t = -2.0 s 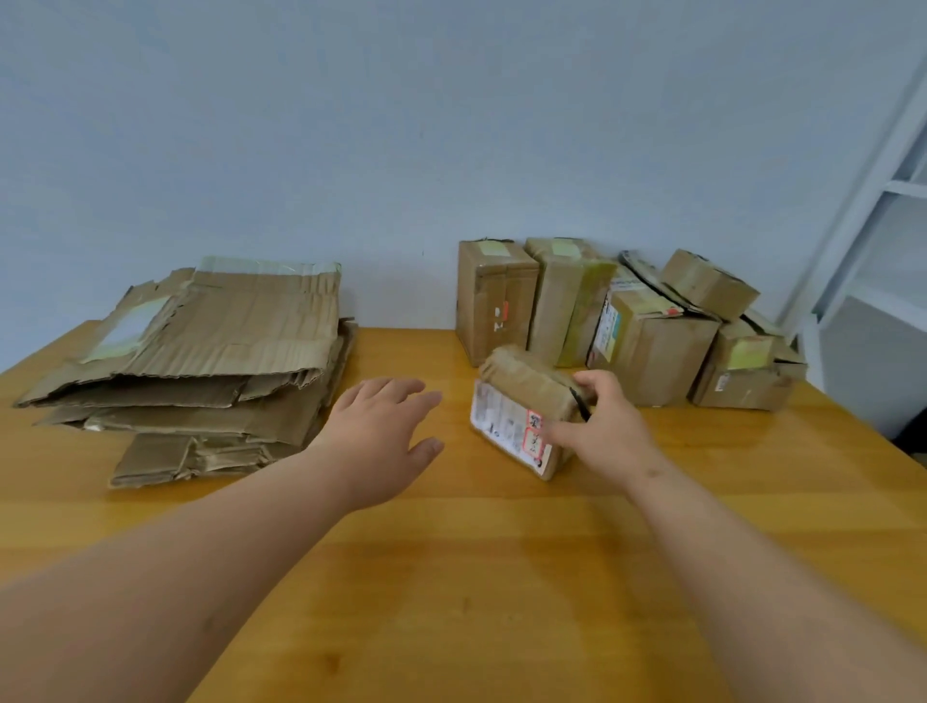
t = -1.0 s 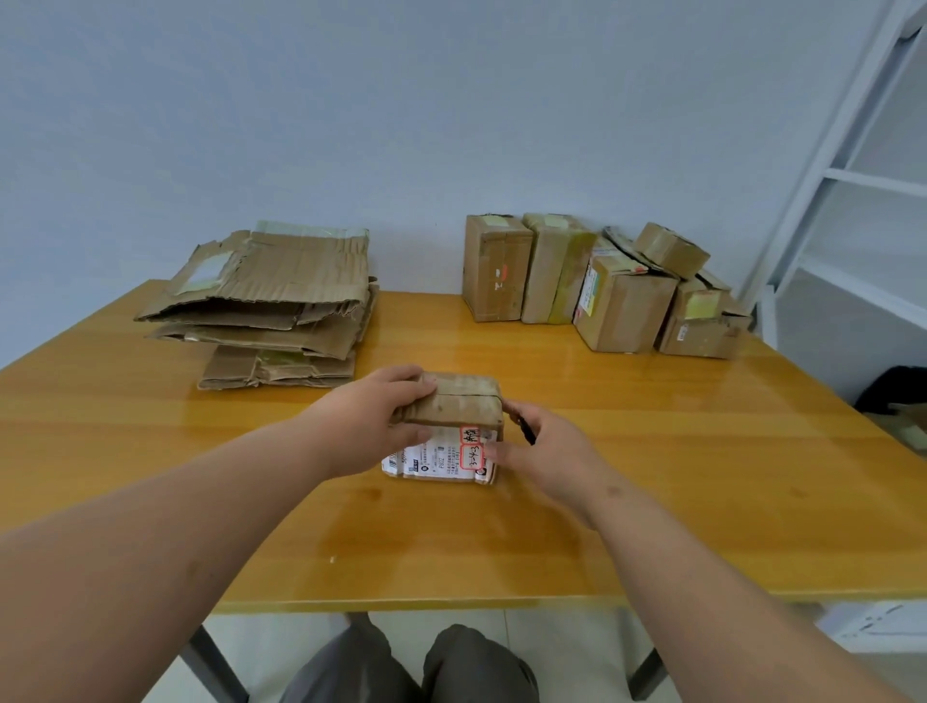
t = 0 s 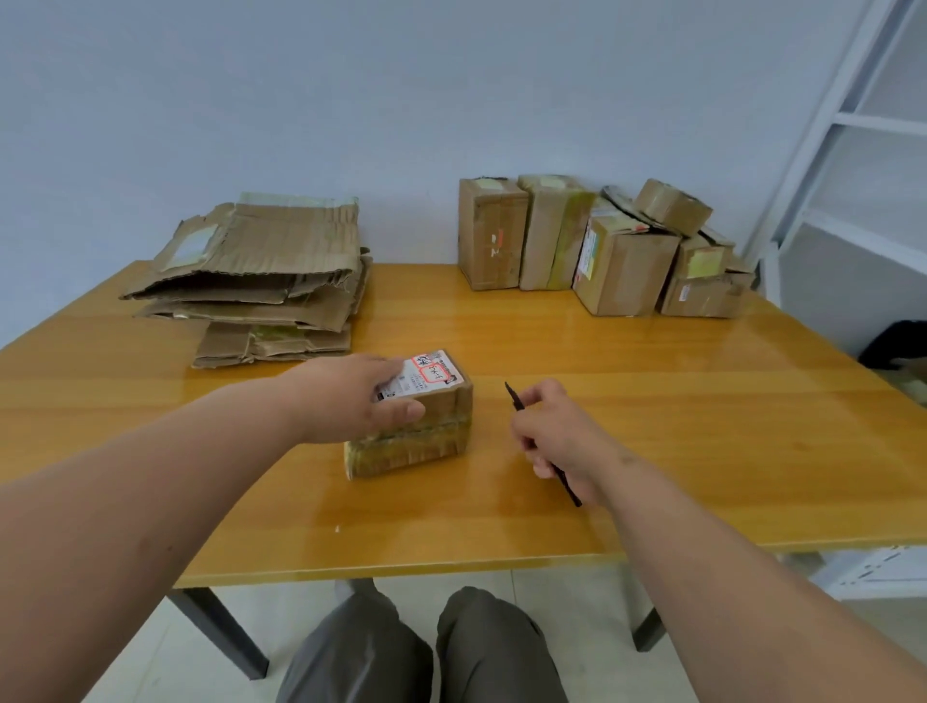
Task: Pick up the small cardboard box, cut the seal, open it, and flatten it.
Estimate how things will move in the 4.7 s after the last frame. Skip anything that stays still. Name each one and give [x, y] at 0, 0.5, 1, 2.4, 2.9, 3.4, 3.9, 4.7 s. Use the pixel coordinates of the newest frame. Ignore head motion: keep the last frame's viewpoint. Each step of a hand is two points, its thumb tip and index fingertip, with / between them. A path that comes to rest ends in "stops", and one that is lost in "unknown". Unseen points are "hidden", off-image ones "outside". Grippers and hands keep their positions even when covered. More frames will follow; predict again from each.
small taped cardboard box with white label: [410, 415] [405, 402] [405, 402] [403, 395] [403, 396] [410, 401] stops
black pen-shaped cutter: [543, 445] [505, 399] [497, 393] [488, 385] [493, 424] [518, 410] [422, 448] [409, 434]
left hand: [425, 405]/[406, 354] [419, 364]/[429, 352] [418, 362]/[429, 350] [412, 352]/[414, 367] [417, 353]/[417, 364] [410, 359]/[413, 368] [430, 381]/[432, 363] [425, 376]/[430, 365]
right hand: [514, 431]/[514, 407] [499, 399]/[487, 399] [493, 393]/[472, 385] [485, 386]/[467, 389] [494, 422]/[494, 449] [504, 404]/[495, 423] [430, 450]/[426, 450] [431, 446]/[435, 451]

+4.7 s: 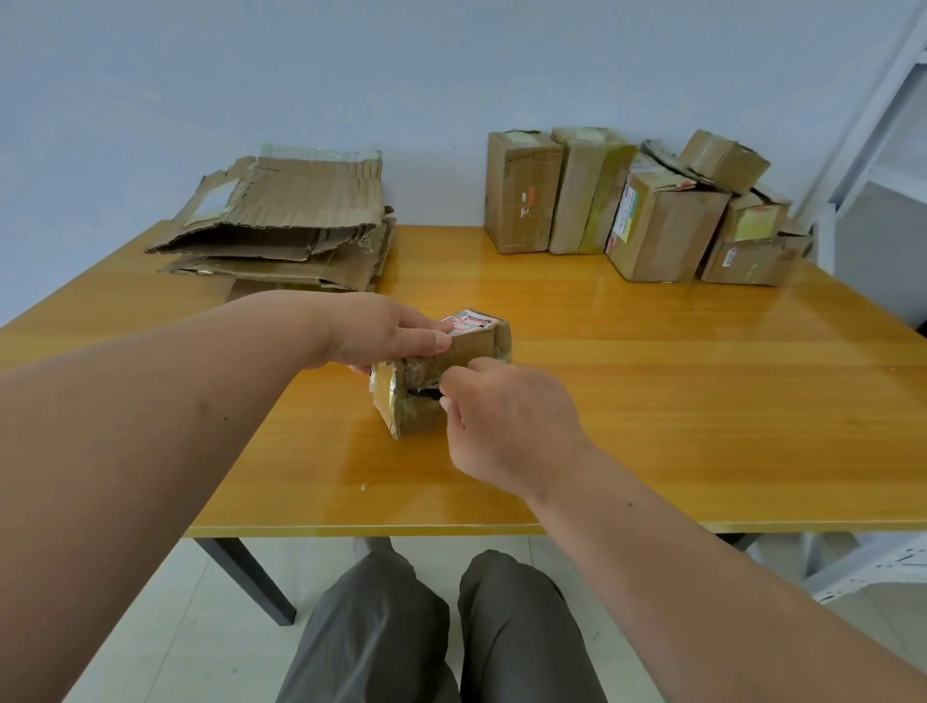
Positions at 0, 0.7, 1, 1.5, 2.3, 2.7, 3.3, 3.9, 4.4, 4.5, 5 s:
small taped cardboard box with white label: [439, 368] [445, 371] [446, 368] [454, 376] [494, 371] [476, 360] [494, 358] stops
black pen-shaped cutter: [436, 394] [526, 364] [535, 356] [592, 353] [575, 404] [574, 392] [568, 387] [562, 384] [560, 395] stops
left hand: [453, 335]/[457, 326] [453, 333]/[455, 327] [454, 330]/[454, 325] [479, 333]/[460, 346] [513, 394]/[533, 321] [455, 392]/[505, 317] [504, 359]/[505, 311] stops
right hand: [459, 408]/[463, 413] [551, 387]/[553, 388] [555, 369]/[558, 377] [587, 349]/[582, 361] [569, 366]/[557, 376] [567, 380]/[555, 391] [563, 381]/[554, 396] [565, 383]/[556, 398] [567, 407]/[568, 419] [574, 420]/[572, 426] [571, 408]/[567, 420]

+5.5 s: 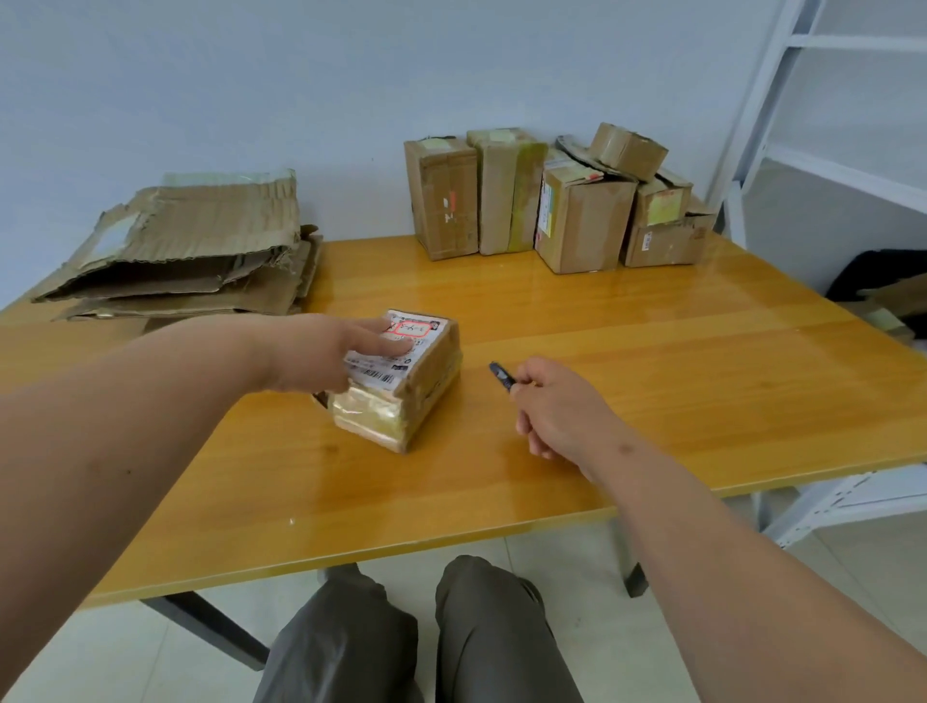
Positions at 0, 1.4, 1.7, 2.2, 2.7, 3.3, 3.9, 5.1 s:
small taped cardboard box with white label: [395, 380] [392, 393] [397, 365] [394, 360] [396, 359] [393, 346] [359, 385] [315, 398]
black pen-shaped cutter: [508, 381] [500, 402] [523, 386] [478, 324] [461, 305] [504, 361] [457, 366] [412, 356]
left hand: [353, 385]/[419, 347] [380, 373]/[347, 361] [361, 401]/[382, 311] [389, 370]/[378, 370] [389, 397]/[368, 306] [371, 357]/[342, 311] [289, 383]/[330, 315] [277, 434]/[358, 364]
right hand: [519, 390]/[506, 393] [457, 378]/[458, 379] [495, 358]/[476, 353] [436, 340]/[457, 328] [389, 354]/[454, 318] [468, 344]/[483, 340] [418, 392]/[402, 358] [377, 386]/[390, 348]

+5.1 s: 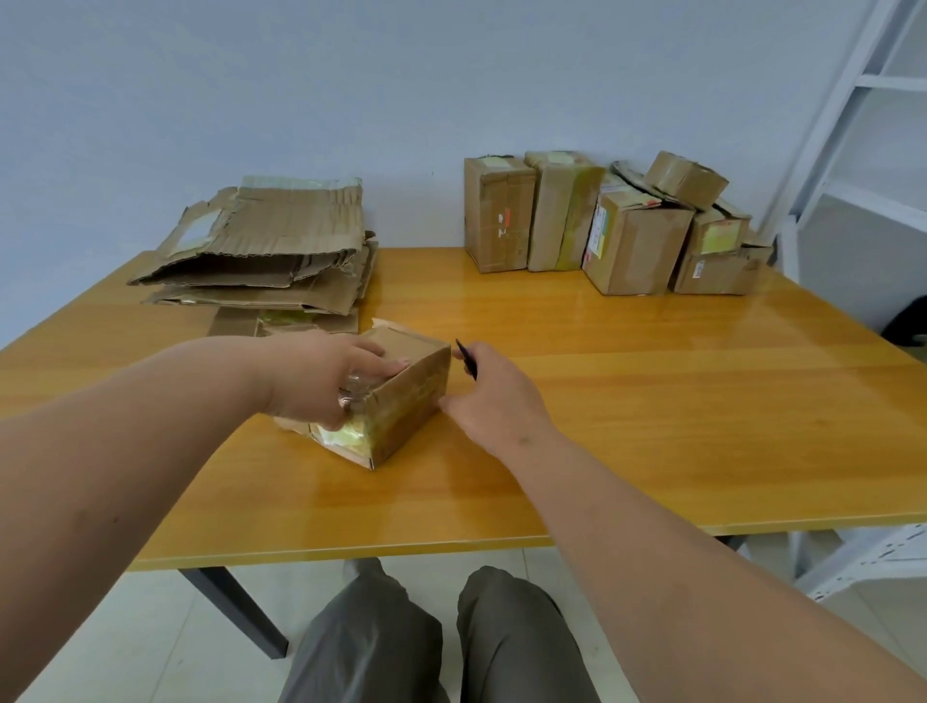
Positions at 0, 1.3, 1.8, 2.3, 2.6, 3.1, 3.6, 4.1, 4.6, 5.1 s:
small taped cardboard box with white label: [377, 394] [405, 384] [405, 378] [417, 381] [431, 377] [434, 364] [452, 372] [464, 383] [458, 390] [457, 394]
black pen-shaped cutter: [469, 362] [480, 366] [473, 345] [502, 362] [525, 410] [528, 402] [549, 407] [584, 351] [492, 406] [483, 394]
left hand: [341, 425]/[419, 366] [397, 364]/[367, 387] [391, 329]/[366, 364] [405, 338]/[375, 368] [409, 376]/[384, 352] [405, 365]/[359, 334] [392, 390]/[391, 351] [439, 422]/[431, 388] [464, 402]/[439, 365] [464, 388]/[445, 358]
right hand: [436, 389]/[448, 353] [451, 364]/[462, 336] [406, 367]/[461, 351] [471, 377]/[470, 373] [487, 399]/[486, 378] [489, 386]/[483, 366] [518, 391]/[511, 374] [580, 367]/[569, 373] [497, 404]/[475, 382] [490, 388]/[472, 376]

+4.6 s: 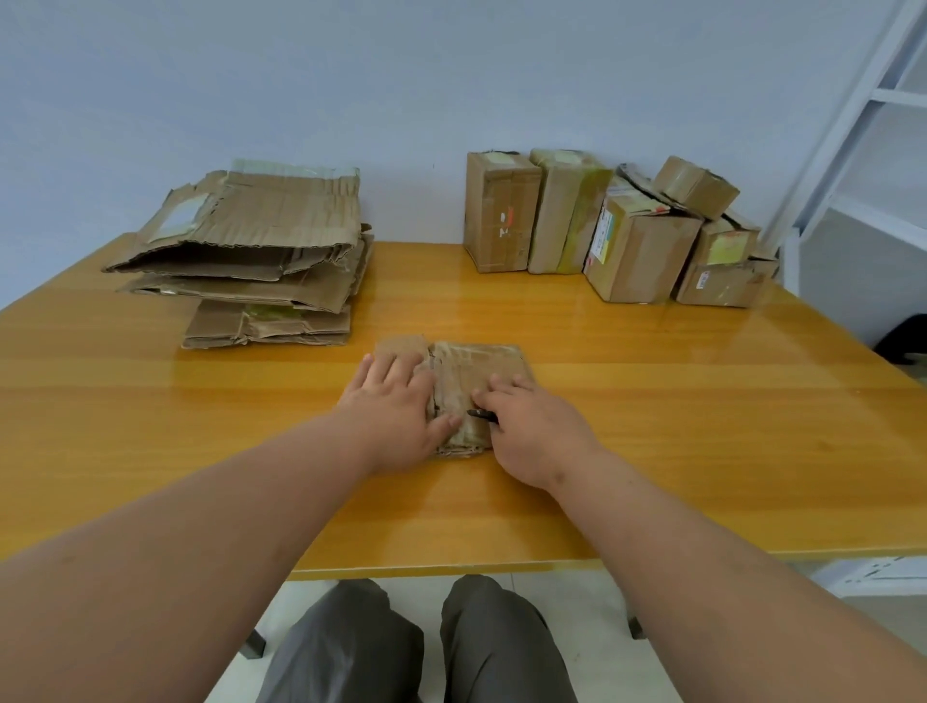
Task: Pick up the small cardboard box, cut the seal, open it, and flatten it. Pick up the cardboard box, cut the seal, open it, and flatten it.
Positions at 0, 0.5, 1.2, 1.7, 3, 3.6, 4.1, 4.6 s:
small taped cardboard box with white label: [452, 394] [450, 396] [453, 398] [459, 349] [416, 268] stops
medium cardboard box with red mark and shipping label: [503, 212] [503, 212] [503, 212] [503, 212] [502, 197] [519, 214] [505, 293] [455, 348]
black pen-shaped cutter: [488, 416] [479, 403] [494, 399] [492, 377] [521, 170] [565, 213] [582, 285] [538, 365]
left hand: [460, 412]/[434, 370] [460, 397]/[441, 363] [467, 429]/[446, 353] [405, 345]/[432, 334] [489, 204]/[491, 186] [493, 186]/[496, 212] [476, 240]/[466, 282] [435, 313]/[416, 297]
right hand: [494, 414]/[472, 389] [487, 397]/[468, 382] [501, 400]/[467, 373] [489, 372]/[467, 351] [503, 170]/[505, 171] [548, 223]/[552, 228] [543, 280]/[538, 302] [496, 355]/[496, 321]

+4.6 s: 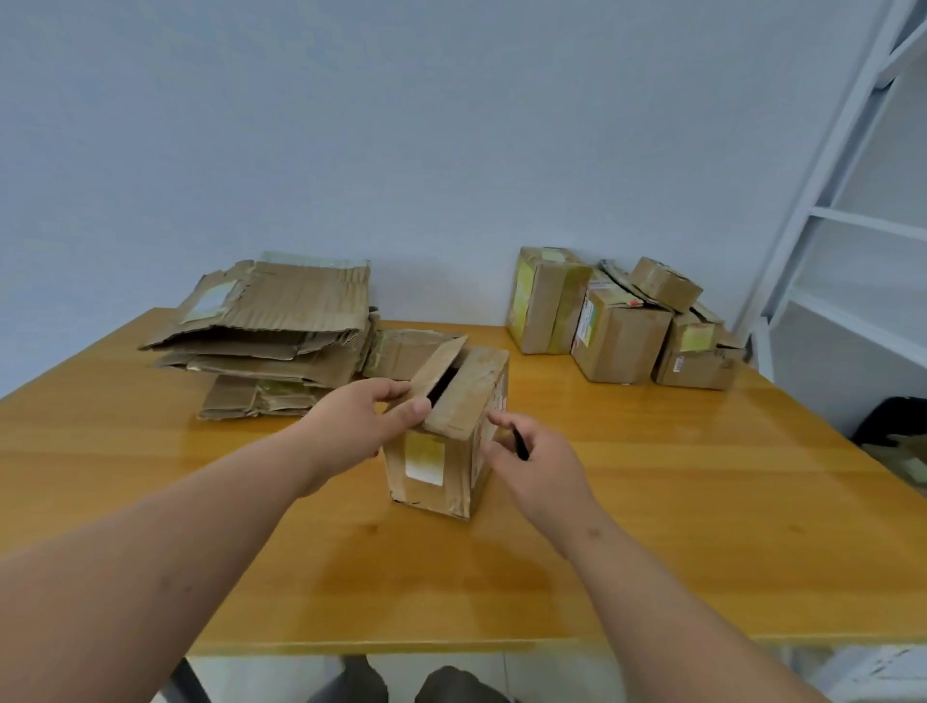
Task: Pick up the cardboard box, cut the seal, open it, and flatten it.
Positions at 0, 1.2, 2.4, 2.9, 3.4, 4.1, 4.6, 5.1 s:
medium cardboard box with red mark and shipping label: [448, 428] [456, 438] [447, 431] [459, 399] [467, 442] [444, 375] [443, 435] [444, 440]
black pen-shaped cutter: [521, 446] [596, 454] [582, 441] [596, 439] [594, 476] [586, 448] [568, 487] [562, 521]
left hand: [430, 398]/[415, 380] [402, 423]/[410, 427] [405, 373]/[405, 335] [393, 334]/[401, 326] [375, 392]/[380, 396] [368, 328]/[372, 354] [428, 456]/[408, 407] [444, 447]/[447, 401]
right hand: [484, 436]/[485, 404] [554, 418]/[544, 412] [549, 400]/[556, 412] [567, 414]/[587, 410] [558, 388]/[559, 432] [553, 409]/[535, 412] [508, 458]/[506, 468] [535, 503]/[534, 495]

